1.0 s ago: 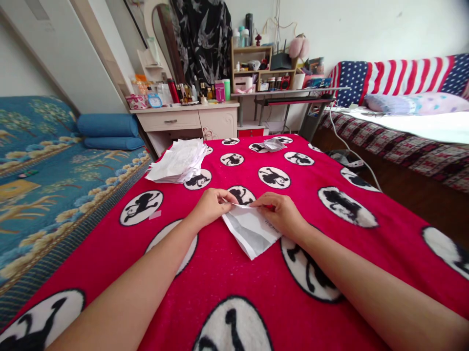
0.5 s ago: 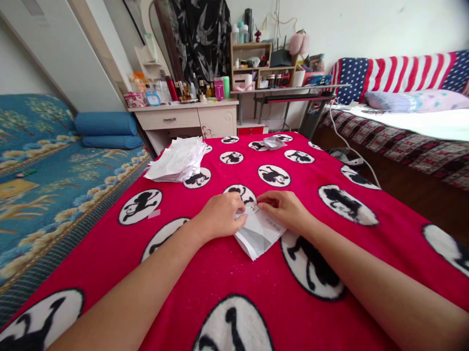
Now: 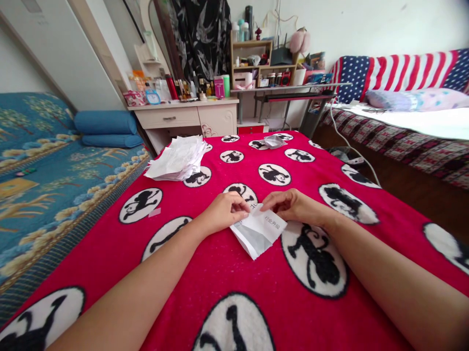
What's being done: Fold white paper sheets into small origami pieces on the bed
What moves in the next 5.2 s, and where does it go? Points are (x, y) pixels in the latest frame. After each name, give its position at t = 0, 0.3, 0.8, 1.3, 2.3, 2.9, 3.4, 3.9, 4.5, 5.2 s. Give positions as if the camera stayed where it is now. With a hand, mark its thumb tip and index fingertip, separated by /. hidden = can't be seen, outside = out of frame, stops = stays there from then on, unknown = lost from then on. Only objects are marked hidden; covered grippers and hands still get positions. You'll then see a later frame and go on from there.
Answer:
white printed paper sheet: (258, 232) (251, 229) (256, 233) (251, 229) (254, 226) (249, 189) (251, 201) (249, 198) (248, 200) (247, 194)
left hand: (247, 215)/(250, 213) (249, 208)/(250, 213) (252, 243)/(258, 216) (249, 229)/(253, 210) (256, 213)/(247, 217) (250, 188)/(244, 185) (256, 207)/(253, 201) (257, 204)/(251, 199) (256, 200)/(258, 199) (247, 189)/(243, 188)
right hand: (272, 219)/(262, 211) (267, 211)/(265, 213) (266, 224)/(262, 216) (255, 219)/(256, 202) (253, 201)/(266, 213) (254, 198)/(252, 191) (260, 194)/(261, 185) (259, 197)/(261, 193) (258, 200)/(246, 193) (269, 186)/(268, 176)

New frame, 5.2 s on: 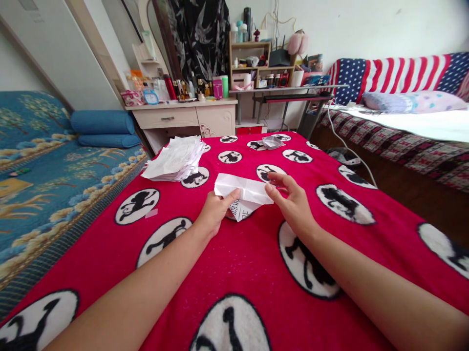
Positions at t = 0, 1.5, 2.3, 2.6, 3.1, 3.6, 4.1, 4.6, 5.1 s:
left hand: (244, 190)/(240, 188) (220, 200)/(230, 206) (234, 200)/(237, 200) (233, 200)/(235, 196) (229, 200)/(232, 196) (223, 200)/(232, 201) (233, 201)/(233, 200) (231, 188)/(231, 192) (237, 192)/(228, 180)
right hand: (266, 187)/(265, 177) (271, 209)/(260, 210) (264, 199)/(262, 203) (267, 199)/(263, 197) (271, 200)/(268, 197) (273, 204)/(265, 202) (270, 204)/(263, 200) (269, 185)/(270, 190) (265, 189)/(269, 192)

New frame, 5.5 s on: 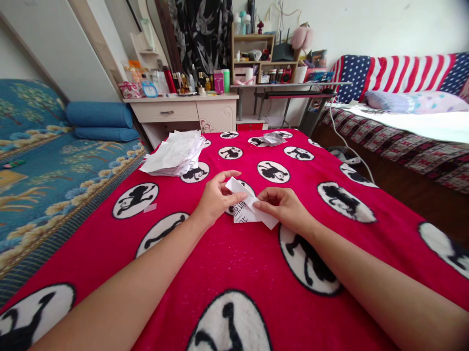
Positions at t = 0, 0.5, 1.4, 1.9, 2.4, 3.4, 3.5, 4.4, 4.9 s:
white printed paper sheet: (249, 207) (249, 208) (257, 190) (254, 191) (257, 193) (256, 195) (256, 195) (252, 198) (254, 203)
left hand: (249, 196)/(240, 174) (246, 185)/(238, 179) (260, 195)/(256, 195) (257, 192)/(255, 194) (254, 191)/(255, 194) (255, 198)/(254, 193) (256, 202)/(255, 192) (247, 199)/(250, 184) (238, 198)/(244, 179)
right hand: (253, 205)/(257, 206) (252, 205)/(254, 208) (261, 195)/(262, 199) (257, 202)/(257, 198) (257, 202)/(259, 204) (257, 204)/(259, 207) (257, 204)/(258, 207) (259, 202)/(262, 206) (263, 200)/(262, 193)

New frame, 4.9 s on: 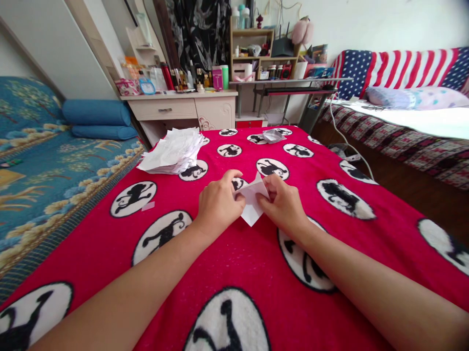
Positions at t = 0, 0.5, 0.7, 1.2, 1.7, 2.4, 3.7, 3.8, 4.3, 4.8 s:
left hand: (237, 196)/(242, 176) (240, 194)/(248, 186) (239, 193)/(252, 178) (251, 197)/(255, 198) (251, 193)/(247, 199) (249, 199)/(252, 183) (251, 194)/(252, 192) (254, 196)/(254, 193) (250, 195)/(251, 188) (245, 191)/(247, 186)
right hand: (262, 197)/(260, 190) (260, 199)/(264, 200) (260, 198)/(266, 203) (262, 193)/(265, 203) (263, 182)/(261, 185) (260, 187)/(260, 193) (252, 191)/(261, 199) (253, 190)/(260, 196) (253, 191)/(255, 195) (257, 187)/(258, 189)

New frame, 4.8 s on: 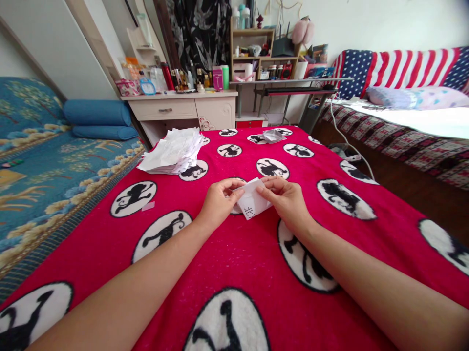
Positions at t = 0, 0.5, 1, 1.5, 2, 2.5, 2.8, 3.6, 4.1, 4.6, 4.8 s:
white printed paper sheet: (252, 199) (253, 191) (246, 189) (249, 194) (253, 199) (255, 201) (253, 201) (254, 204) (254, 211) stops
left hand: (245, 191)/(246, 186) (259, 198)/(254, 184) (239, 188)/(239, 175) (242, 194)/(245, 181) (250, 199)/(250, 184) (246, 195)/(250, 185) (244, 191)/(245, 188) (248, 197)/(254, 195) (250, 191)/(249, 190) (251, 193)/(249, 189) (249, 197)/(248, 192)
right hand: (257, 187)/(257, 189) (262, 183)/(256, 183) (260, 190)/(253, 182) (257, 186)/(260, 178) (256, 188)/(259, 188) (254, 190)/(257, 189) (253, 188)/(257, 191) (253, 190)/(257, 195) stops

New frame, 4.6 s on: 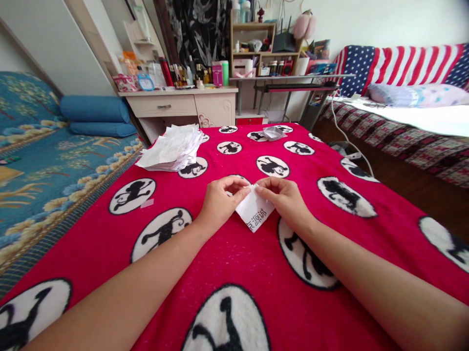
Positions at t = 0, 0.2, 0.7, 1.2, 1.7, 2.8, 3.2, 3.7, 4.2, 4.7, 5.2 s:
white printed paper sheet: (254, 209) (252, 210) (247, 212) (246, 210) (243, 209) (245, 209) (247, 209) (245, 210) (247, 202) (256, 189) (251, 184)
left hand: (251, 190)/(250, 187) (250, 194)/(248, 189) (244, 209)/(242, 205) (238, 203)/(241, 204) (231, 203)/(239, 206) (235, 211)/(241, 211) (243, 218)/(243, 211) (242, 221)/(244, 202) (244, 215)/(240, 196) (264, 215)/(253, 207) (251, 189)/(248, 198)
right hand: (254, 188)/(256, 191) (253, 190)/(255, 193) (253, 210)/(251, 206) (250, 214)/(246, 203) (255, 210)/(245, 211) (257, 218)/(263, 213) (253, 220)/(260, 213) (251, 212)/(255, 198) (253, 200)/(256, 188) (257, 193)/(258, 192) (260, 187)/(261, 174)

